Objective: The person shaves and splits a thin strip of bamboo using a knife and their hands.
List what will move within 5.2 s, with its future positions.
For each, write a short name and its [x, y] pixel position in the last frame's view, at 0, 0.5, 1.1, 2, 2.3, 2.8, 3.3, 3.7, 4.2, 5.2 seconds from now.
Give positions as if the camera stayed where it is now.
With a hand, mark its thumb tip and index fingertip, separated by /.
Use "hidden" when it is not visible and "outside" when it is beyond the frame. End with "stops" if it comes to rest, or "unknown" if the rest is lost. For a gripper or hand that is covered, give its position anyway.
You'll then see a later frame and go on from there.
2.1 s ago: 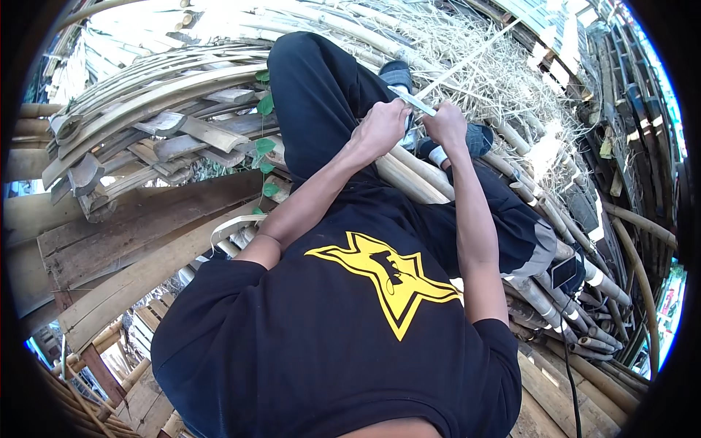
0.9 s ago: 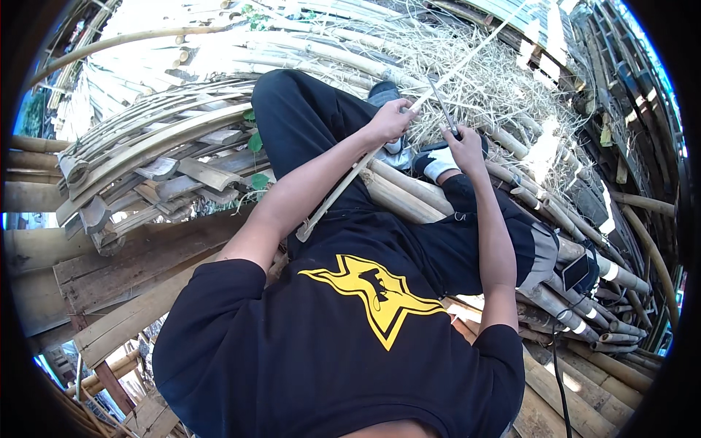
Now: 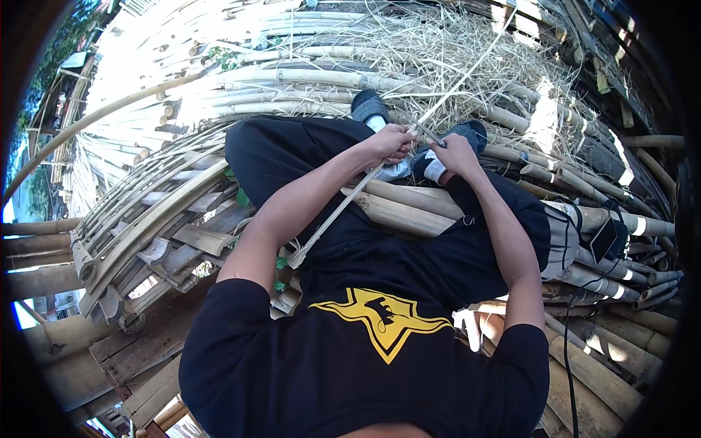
long thin bamboo strip: [413, 128] [419, 136] [405, 116] [419, 131] [427, 131] [413, 129] [412, 130] [415, 141] [418, 146] [430, 132]
black-handled knife: [434, 138] [437, 138] [482, 106] [447, 102] [452, 104] [441, 126] [441, 137] [427, 147] [479, 116] [462, 110]
left hand: [419, 134]/[419, 142] [426, 138]/[423, 137] [414, 119]/[409, 129] [429, 135]/[429, 140] [431, 135]/[432, 144] [417, 131]/[417, 140] [418, 133]/[417, 147] [419, 147]/[414, 160] [423, 150]/[417, 163] [433, 139]/[429, 153]
right hand: [431, 144]/[445, 153] [440, 142]/[448, 144] [480, 100]/[483, 120] [440, 110]/[433, 113] [436, 107]/[436, 117] [438, 133]/[449, 141] [439, 144]/[451, 152] [434, 155]/[443, 157] [482, 127]/[489, 131] [445, 108]/[445, 120]

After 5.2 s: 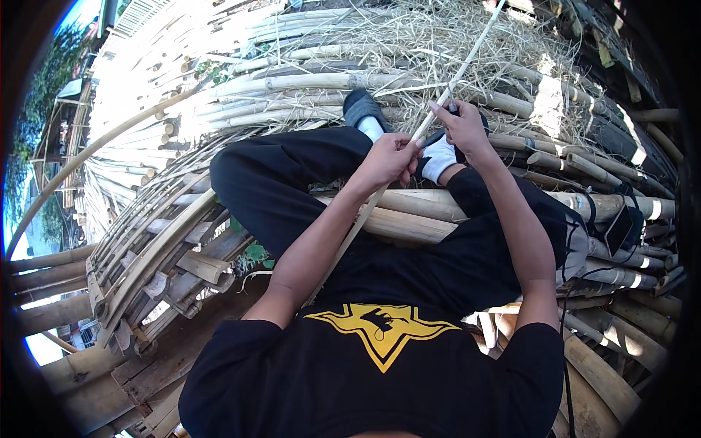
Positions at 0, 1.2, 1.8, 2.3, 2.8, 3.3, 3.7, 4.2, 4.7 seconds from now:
long thin bamboo strip: [419, 132] [425, 132] [420, 126] [416, 127] [423, 130] [424, 143] [433, 133] [434, 122] [421, 120]
black-handled knife: [452, 104] [476, 91] [444, 104] [445, 112] [448, 102] [509, 91] [501, 67] [498, 70] [443, 106]
left hand: [422, 141]/[421, 156] [425, 138]/[424, 154] [421, 133]/[414, 144] [416, 137]/[409, 145] [421, 139]/[415, 149] [423, 150]/[415, 161] [433, 136]/[431, 152] [435, 123]/[435, 143] [412, 111]/[419, 129]
right hand: [432, 104]/[435, 116] [486, 91]/[492, 97] [453, 108]/[465, 115] [461, 111]/[468, 117] [460, 103]/[467, 112] [515, 98]/[517, 108] [495, 60]/[482, 71] [482, 62]/[481, 75] [428, 104]/[426, 114]

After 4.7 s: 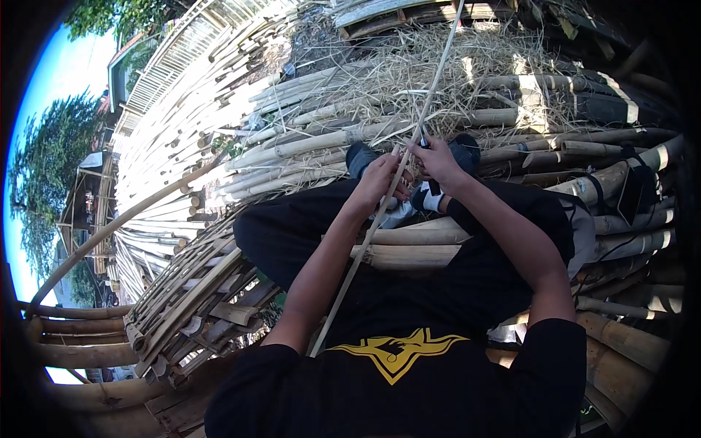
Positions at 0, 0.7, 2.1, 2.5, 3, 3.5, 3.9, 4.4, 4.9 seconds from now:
black-handled knife: [423, 139] [403, 178] [487, 96] [424, 134] [418, 145] [431, 138] [463, 97] [421, 139] [428, 144]
left hand: [395, 152]/[408, 165] [396, 144]/[410, 147] [409, 149]/[419, 152] [413, 149]/[420, 153] [415, 150]/[421, 152] [410, 154]/[417, 159] [408, 149]/[415, 149] [409, 148]/[414, 155] [406, 156]/[408, 163]
right hand: [408, 141]/[410, 151] [391, 185]/[402, 202] [480, 100]/[492, 104] [431, 138]/[446, 144] [427, 150]/[440, 154] [444, 129]/[454, 134] [455, 94]/[466, 109] [427, 146]/[436, 146] [435, 140]/[442, 141]

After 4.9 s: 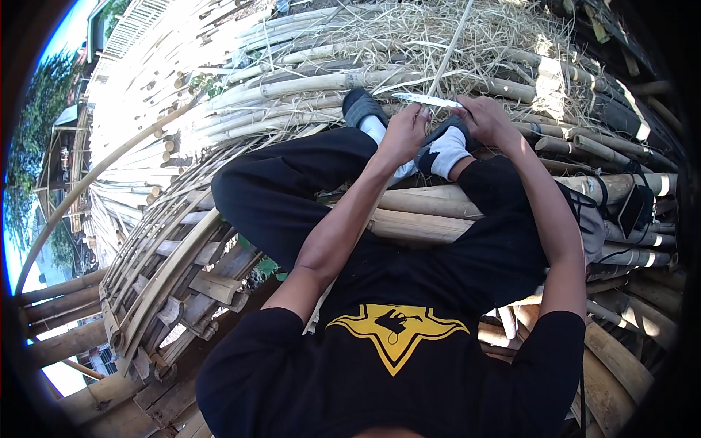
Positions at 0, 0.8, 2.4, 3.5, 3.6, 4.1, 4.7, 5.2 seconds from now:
long thin bamboo strip: [425, 106] [441, 116] [421, 98] [429, 120] [429, 120] [430, 120] [433, 118] [419, 114]
black-handled knife: [447, 104] [469, 78] [539, 62] [444, 118] [444, 118] [448, 122] [452, 122] [447, 115]
left hand: [424, 113]/[423, 121] [442, 118]/[448, 131] [421, 105]/[428, 116] [425, 106]/[436, 122] [426, 107]/[437, 122] [431, 110]/[440, 119] [435, 113]/[441, 120] [422, 104]/[430, 112]
right hand: [457, 103]/[462, 105] [451, 80]/[454, 93] [530, 57]/[532, 77] [429, 133]/[430, 135] [429, 132]/[429, 134] [431, 133]/[433, 139] [434, 137]/[432, 136] [433, 136]/[440, 135]

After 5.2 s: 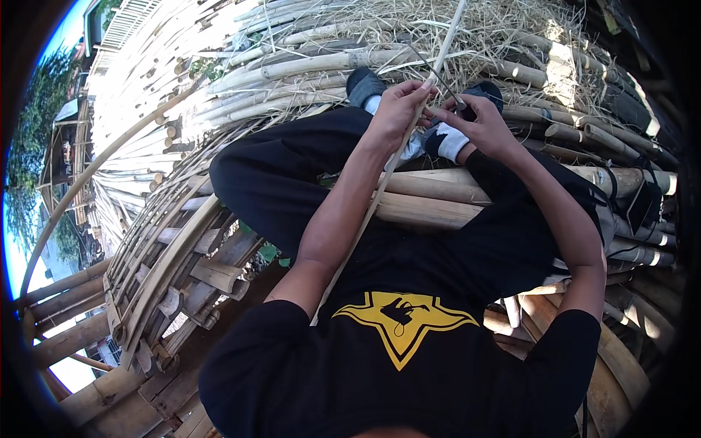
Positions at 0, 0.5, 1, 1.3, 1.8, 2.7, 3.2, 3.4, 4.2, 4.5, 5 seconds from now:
long thin bamboo strip: [425, 94] [443, 104] [427, 92] [427, 90] [419, 85] [419, 83] [428, 86] [417, 88] [413, 85] [415, 95] [391, 86]
black-handled knife: [453, 95] [483, 77] [444, 100] [457, 87] [462, 68] [483, 45] [453, 86] [453, 69] [489, 34] [424, 114] [411, 103]
left hand: [428, 84]/[436, 92] [448, 105]/[455, 118] [426, 92]/[433, 104] [426, 88]/[430, 102] [420, 85]/[425, 96] [418, 84]/[424, 97] [428, 87]/[431, 99] [420, 86]/[424, 98] [416, 85]/[423, 95] [414, 81]/[432, 94] [386, 67]/[411, 78]
right hand: [440, 117]/[446, 116] [454, 88]/[455, 96] [452, 105]/[462, 105] [461, 92]/[471, 91] [491, 67]/[495, 73] [483, 62]/[489, 68] [464, 81]/[472, 85] [454, 84]/[465, 94] [488, 49]/[492, 68] [428, 126]/[435, 125] [493, 129]/[498, 156]

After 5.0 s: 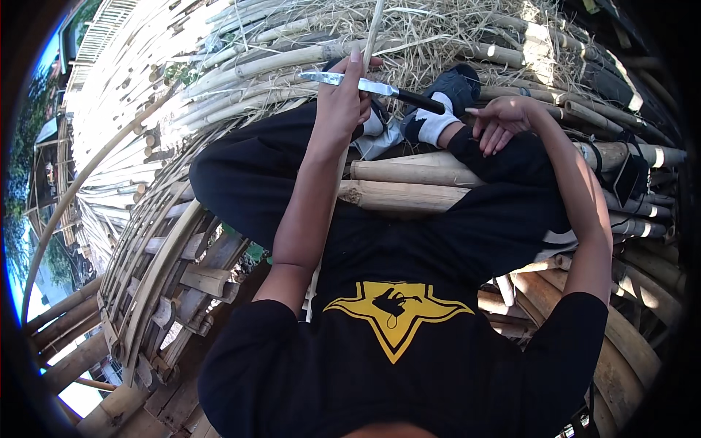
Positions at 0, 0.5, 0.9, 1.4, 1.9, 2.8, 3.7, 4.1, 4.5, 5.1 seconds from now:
long thin bamboo strip: [363, 74] [364, 72] [362, 71] [334, 69] [330, 63] [324, 62] [329, 60] [321, 59] [327, 56] [330, 55]
black-handled knife: [384, 90] [382, 90] [382, 92] [362, 82] [355, 81] [349, 79] [351, 78] [344, 78] [350, 79] [352, 79]
left hand: [356, 56]/[382, 65] [358, 56]/[381, 65] [355, 57]/[379, 66] [325, 46]/[355, 56] [321, 49]/[352, 54] [316, 49]/[345, 52] [321, 46]/[352, 52] [312, 46]/[343, 50] [320, 46]/[351, 50] [322, 44]/[353, 51]
right hand: [470, 110]/[476, 136] [486, 76]/[501, 71] [479, 83]/[486, 80] [391, 168]/[390, 159] [391, 132]/[405, 136] [385, 146]/[381, 134] [393, 154]/[403, 141] [459, 60]/[462, 56] [489, 63]/[501, 65] [456, 77]/[471, 78]

